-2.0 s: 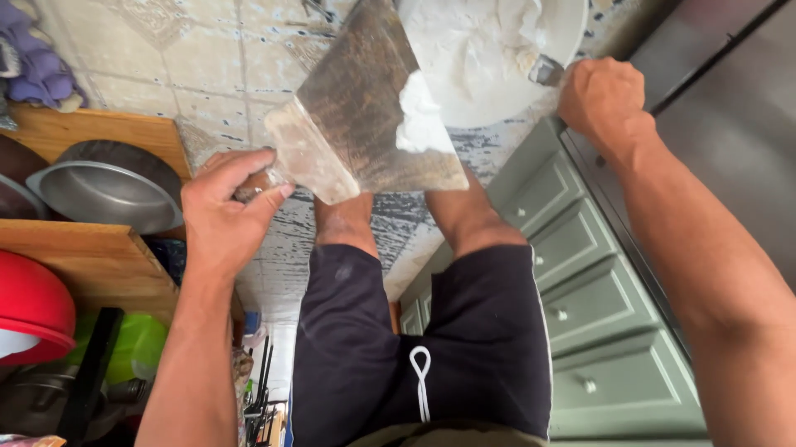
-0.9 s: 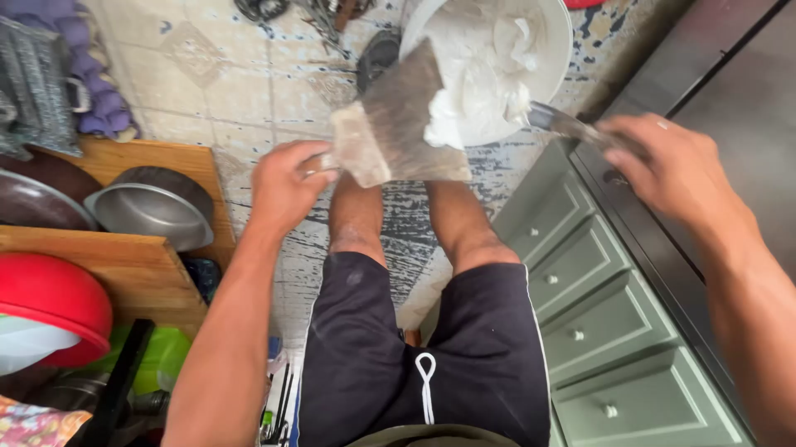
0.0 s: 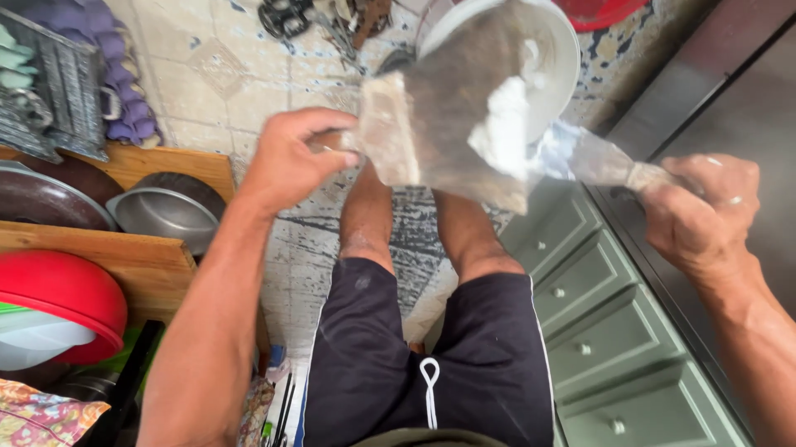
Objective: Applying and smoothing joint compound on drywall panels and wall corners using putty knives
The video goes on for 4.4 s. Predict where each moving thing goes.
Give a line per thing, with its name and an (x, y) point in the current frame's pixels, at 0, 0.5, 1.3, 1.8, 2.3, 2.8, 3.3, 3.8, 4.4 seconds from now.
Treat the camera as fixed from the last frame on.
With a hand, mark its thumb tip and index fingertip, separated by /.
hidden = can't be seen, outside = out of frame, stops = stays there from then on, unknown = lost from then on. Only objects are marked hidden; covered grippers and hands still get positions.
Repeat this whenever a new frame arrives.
wide taping knife with wooden handle: (423, 124) (343, 122) (336, 139) (354, 143) (358, 142) (350, 128) (326, 115) (297, 115) (308, 113)
narrow putty knife: (616, 168) (539, 108) (544, 124) (559, 111) (531, 130) (500, 152) (501, 165) (473, 137) (447, 157)
left hand: (357, 160)/(360, 127) (299, 173)/(284, 143) (302, 192)/(285, 167) (320, 196)/(305, 171) (323, 197)/(306, 171) (312, 184)/(293, 161) (292, 174)/(269, 149) (269, 173)/(245, 145) (271, 166)/(252, 138)
right hand: (659, 177)/(648, 193) (569, 120)/(541, 112) (586, 142)/(569, 138) (596, 102)/(585, 107) (560, 139)/(540, 127) (503, 158)/(491, 146) (523, 179)/(507, 162) (471, 148)/(469, 128) (454, 182)/(454, 161)

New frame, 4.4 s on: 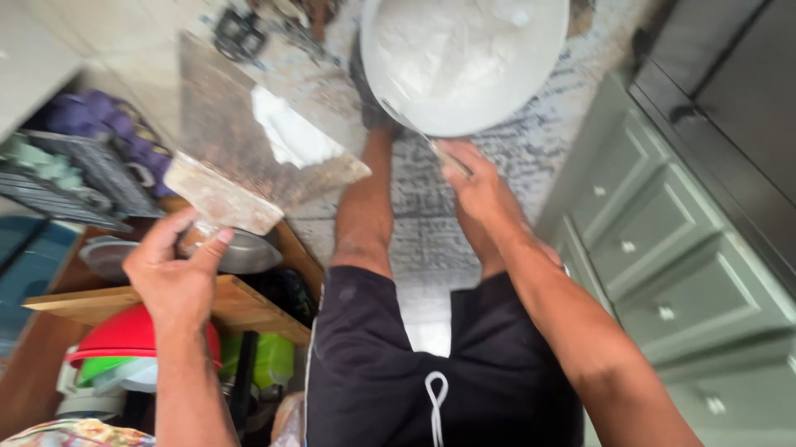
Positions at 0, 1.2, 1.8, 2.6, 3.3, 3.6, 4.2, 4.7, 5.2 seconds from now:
wide taping knife with wooden handle: (246, 161) (291, 148) (422, 99) (445, 162) hidden hidden hidden outside outside
narrow putty knife: (429, 143) (444, 56) (598, 126) outside hidden hidden hidden hidden hidden
left hand: (226, 228)/(198, 208) (249, 215)/(240, 188) (293, 128)/(327, 118) (396, 291)/(364, 264) unknown
right hand: (444, 168)/(438, 145) (448, 114)/(460, 75) (645, 152)/(623, 120) outside unknown

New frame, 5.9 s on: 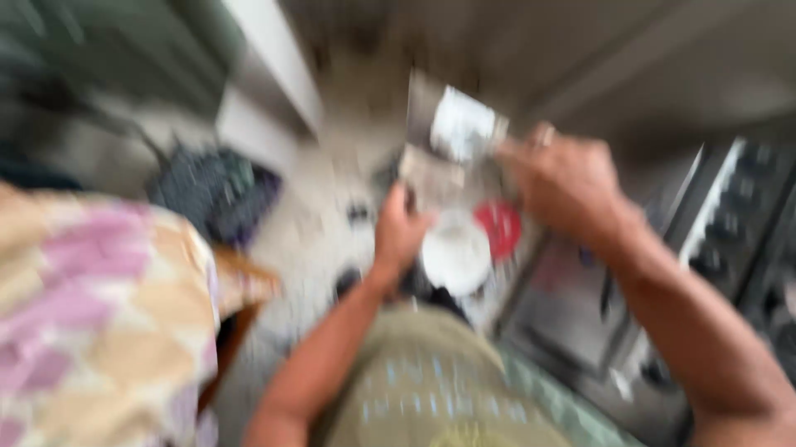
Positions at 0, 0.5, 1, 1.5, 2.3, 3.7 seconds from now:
wide taping knife with wooden handle: (444, 149) (468, 104) (414, 5) outside outside outside
narrow putty knife: (485, 143) (519, 89) outside outside outside outside
left hand: (438, 214)/(415, 189) (451, 170)/(428, 163) (406, 89)/(389, 81) outside outside outside
right hand: (522, 173)/(517, 141) (559, 103)/(529, 87) (504, 4)/(491, 7) outside outside outside

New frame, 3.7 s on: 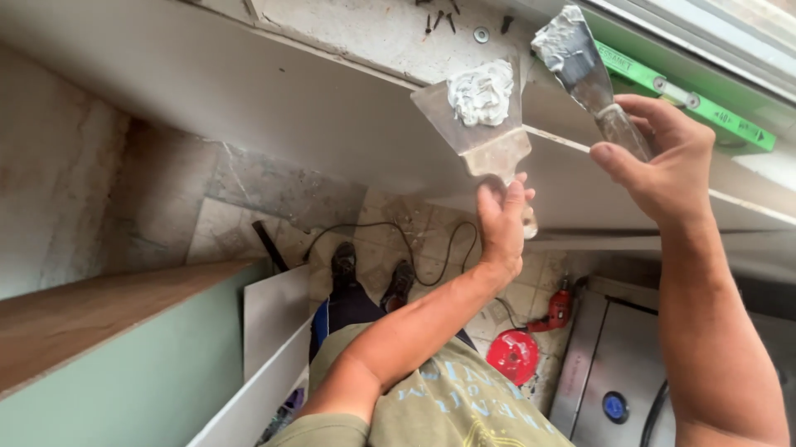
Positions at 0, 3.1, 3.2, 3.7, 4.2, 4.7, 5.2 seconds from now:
wide taping knife with wooden handle: (488, 134) (522, 106) stops
narrow putty knife: (595, 93) (716, 157) (709, 159) (652, 190) (543, 190) (441, 208) (511, 192)
long narrow drywall strip: hidden hidden outside (140, 278) (181, 189) (64, 336) (190, 292)
right hand: (595, 149)/(612, 104) (704, 190)/(729, 151) (685, 204)/(703, 171) (641, 237)/(644, 205) (542, 235)/(542, 218) (456, 263)/(420, 217) (506, 251)/(489, 215)

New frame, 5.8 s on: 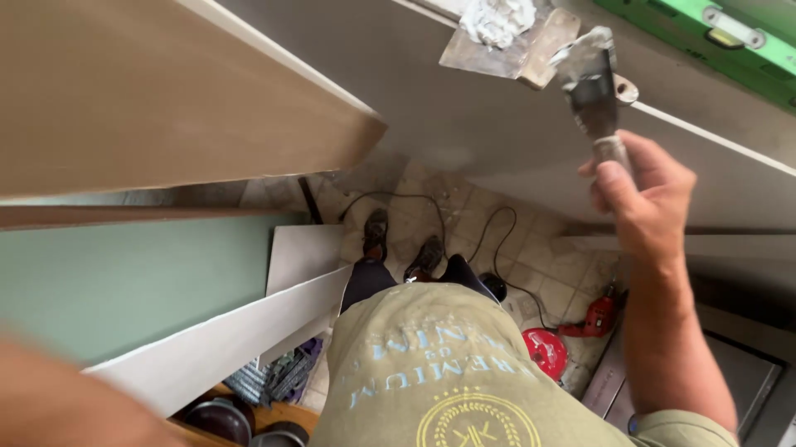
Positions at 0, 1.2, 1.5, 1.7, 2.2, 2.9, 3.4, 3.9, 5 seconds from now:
narrow putty knife: (599, 118) (587, 200) (588, 207) (580, 205) (559, 199) (578, 195) (560, 143) (567, 142) (547, 31)
long narrow drywall strip: (162, 106) (376, 74) (393, 70) (391, 63) (377, 71) (334, 87) (345, 89) (355, 25) (348, 27)
left hand: (131, 91)/(103, 87) (364, 134)/(361, 126) (367, 123)/(364, 115) (366, 117)/(363, 109) (348, 107)/(346, 98) outside/(392, 40) (315, 81)/(310, 52) outside (485, 92)/(495, 101)
right hand: (603, 163)/(603, 136) (581, 240)/(597, 212) (579, 249)/(598, 221) (571, 247)/(589, 220) (547, 238)/(562, 214) (559, 237)/(569, 222) (546, 186)/(552, 173) (552, 180)/(559, 163) (556, 60)/(584, 72)

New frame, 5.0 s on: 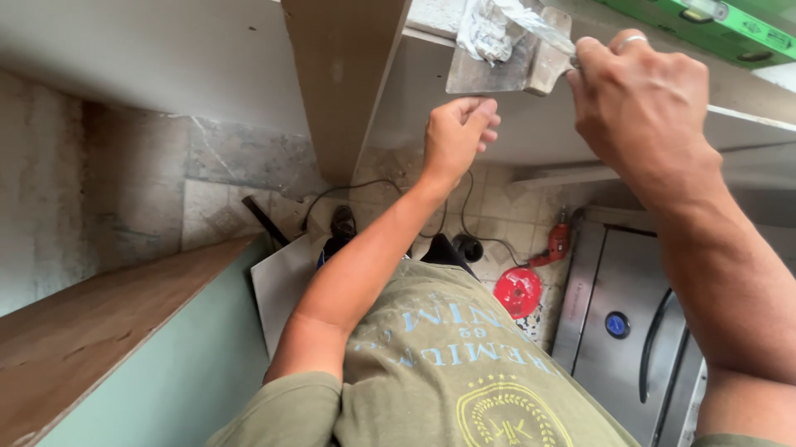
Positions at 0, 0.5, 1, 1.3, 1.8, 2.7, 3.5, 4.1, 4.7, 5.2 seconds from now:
narrow putty knife: (553, 37) (525, 51) (553, 63) (568, 70) (582, 59) (586, 66) (372, 155) (304, 209) (474, 149) (437, 171)
long narrow drywall strip: (342, 62) (342, 62) (342, 62) (342, 62) (342, 62) (321, 93) (311, 180) (313, 284) (371, 416) (407, 310)
left hand: (489, 104)/(495, 108) (497, 89)/(508, 108) (493, 88)/(505, 108) (492, 86)/(503, 107) (376, 87)/(355, 74) (327, 113)/(318, 109) (327, 182)/(312, 184) (312, 248)/(294, 238) (305, 317)/(212, 302) unknown
right hand: (571, 69)/(598, 75) (567, 74)/(588, 102) unknown

